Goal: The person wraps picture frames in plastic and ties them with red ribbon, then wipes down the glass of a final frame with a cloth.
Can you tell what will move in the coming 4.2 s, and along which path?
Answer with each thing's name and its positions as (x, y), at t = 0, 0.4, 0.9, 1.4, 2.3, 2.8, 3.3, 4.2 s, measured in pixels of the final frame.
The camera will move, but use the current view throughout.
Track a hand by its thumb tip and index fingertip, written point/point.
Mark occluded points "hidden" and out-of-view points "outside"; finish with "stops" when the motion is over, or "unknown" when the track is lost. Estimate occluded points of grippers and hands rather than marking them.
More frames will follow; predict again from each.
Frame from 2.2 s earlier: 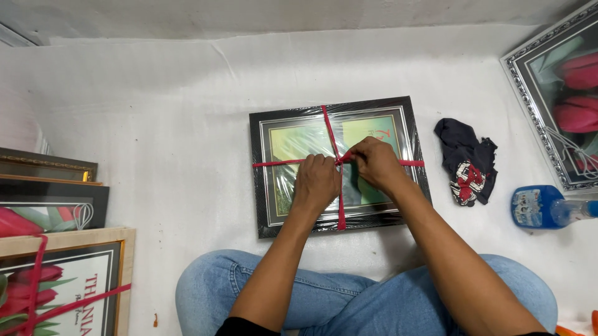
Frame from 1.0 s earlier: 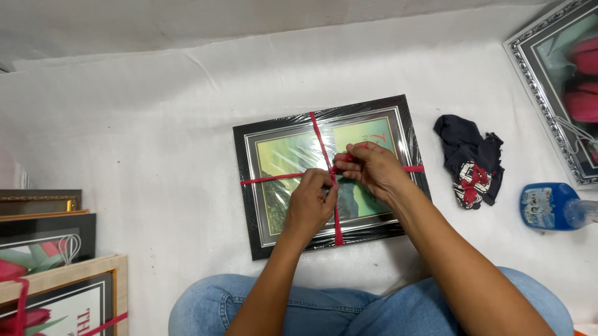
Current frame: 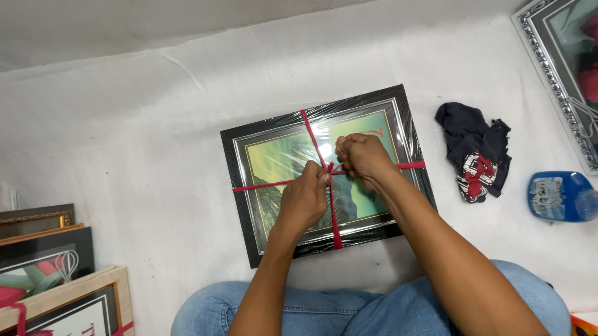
ribbon-tied bundle of black frames with green landscape print: (326, 174) (325, 174) (324, 171) (322, 167) (321, 168) (324, 167) (324, 166) (351, 156)
left hand: (327, 174)/(324, 180) (325, 178)/(323, 181) (205, 152)/(198, 155) (245, 172)/(241, 188) (255, 163)/(240, 184) (261, 165)/(241, 183) (263, 167)/(238, 183) (245, 166)/(258, 159)
right hand: (339, 139)/(338, 148) (341, 140)/(338, 150) (406, 94)/(429, 94) (404, 113)/(421, 135) (374, 134)/(402, 141) (387, 133)/(399, 141) (391, 138)/(400, 141) (454, 129)/(454, 115)

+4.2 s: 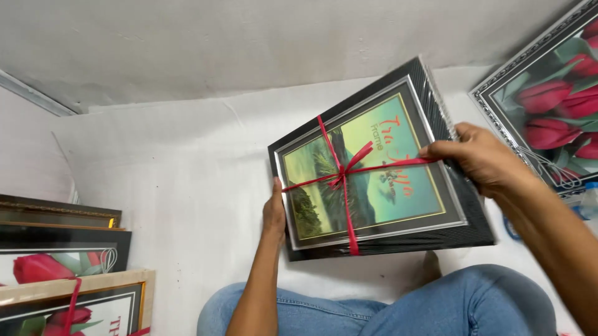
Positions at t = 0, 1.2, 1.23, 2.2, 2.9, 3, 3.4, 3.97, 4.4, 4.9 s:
ribbon-tied bundle of black frames with green landscape print: (360, 173) (493, 87) (491, 84) (416, 81) stops
ribbon-tied bundle of THANIA tulip frames: (79, 311) (79, 311) (79, 311) (79, 311) (79, 311) (79, 311) (70, 327) (95, 325) (131, 325) (149, 311)
left hand: (277, 182)/(282, 184) (396, 131)/(416, 134) (395, 133)/(413, 137) (411, 199)/(405, 205) (243, 298)/(246, 291) (195, 314)/(189, 295) outside outside outside outside
right hand: (430, 153)/(431, 147) (549, 80)/(525, 30) (544, 78)/(523, 27) (484, 46)/outside (211, 318)/(209, 286) outside/(176, 293) outside outside/(40, 328) outside outside

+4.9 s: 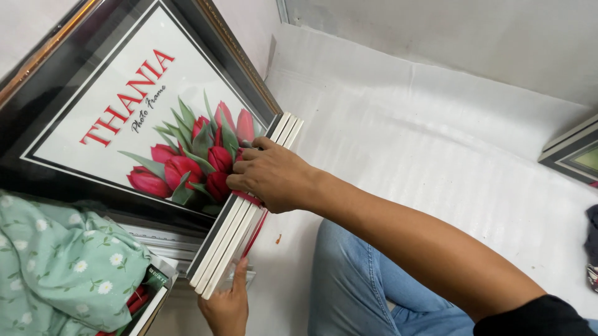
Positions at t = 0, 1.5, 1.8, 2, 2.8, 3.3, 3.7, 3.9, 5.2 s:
ribbon-tied bundle of THANIA tulip frames: (245, 205) outside (523, 248) (530, 234) (479, 208) (472, 214) (474, 213) (471, 213) (467, 206)
left hand: (246, 264)/(221, 262) (376, 142)/(388, 152) (401, 179)/(411, 179) (420, 176)/(432, 172) (403, 183)/(400, 159) (396, 187)/(393, 166) (415, 188)/(402, 167) (416, 190)/(401, 169) (459, 211)/(457, 206)
right hand: (259, 190)/(239, 187) outside outside outside (569, 235)/(551, 221) (556, 244)/(549, 221) (555, 246)/(546, 215) (554, 249)/(546, 217) (468, 213)/(463, 205)

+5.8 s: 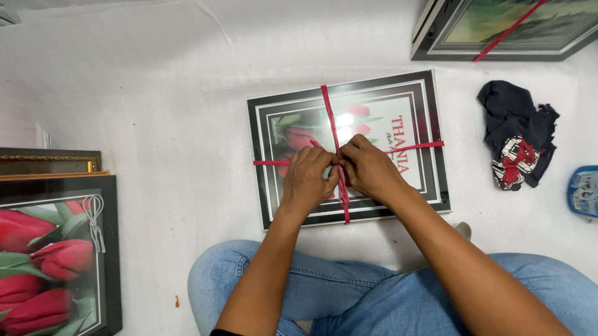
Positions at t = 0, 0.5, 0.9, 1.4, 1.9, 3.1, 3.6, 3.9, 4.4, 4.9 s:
left hand: (334, 168)/(334, 164) (336, 163)/(335, 163) (339, 166)/(335, 168) (338, 164)/(336, 163) (335, 167)/(332, 164) (340, 171)/(340, 169) (335, 171)/(334, 167) (338, 175)/(335, 170) (321, 168)/(315, 160) (331, 173)/(331, 166)

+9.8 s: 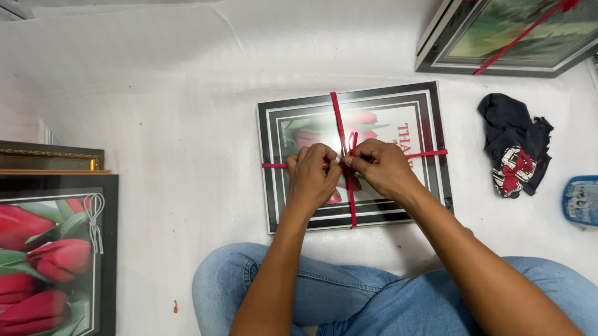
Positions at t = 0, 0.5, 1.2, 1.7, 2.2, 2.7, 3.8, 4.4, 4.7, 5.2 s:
left hand: (338, 165)/(335, 160) (342, 167)/(340, 166) (343, 162)/(338, 146) (349, 175)/(339, 168) (343, 165)/(343, 161) (345, 176)/(339, 174) (343, 171)/(338, 167) stops
right hand: (349, 162)/(351, 168) (372, 155)/(370, 163) (371, 163)/(374, 174) (363, 168)/(361, 175) (356, 171)/(353, 173) (357, 169)/(354, 171) (355, 169)/(354, 172) (362, 171)/(362, 173) (362, 166)/(363, 172) (352, 150)/(356, 149)

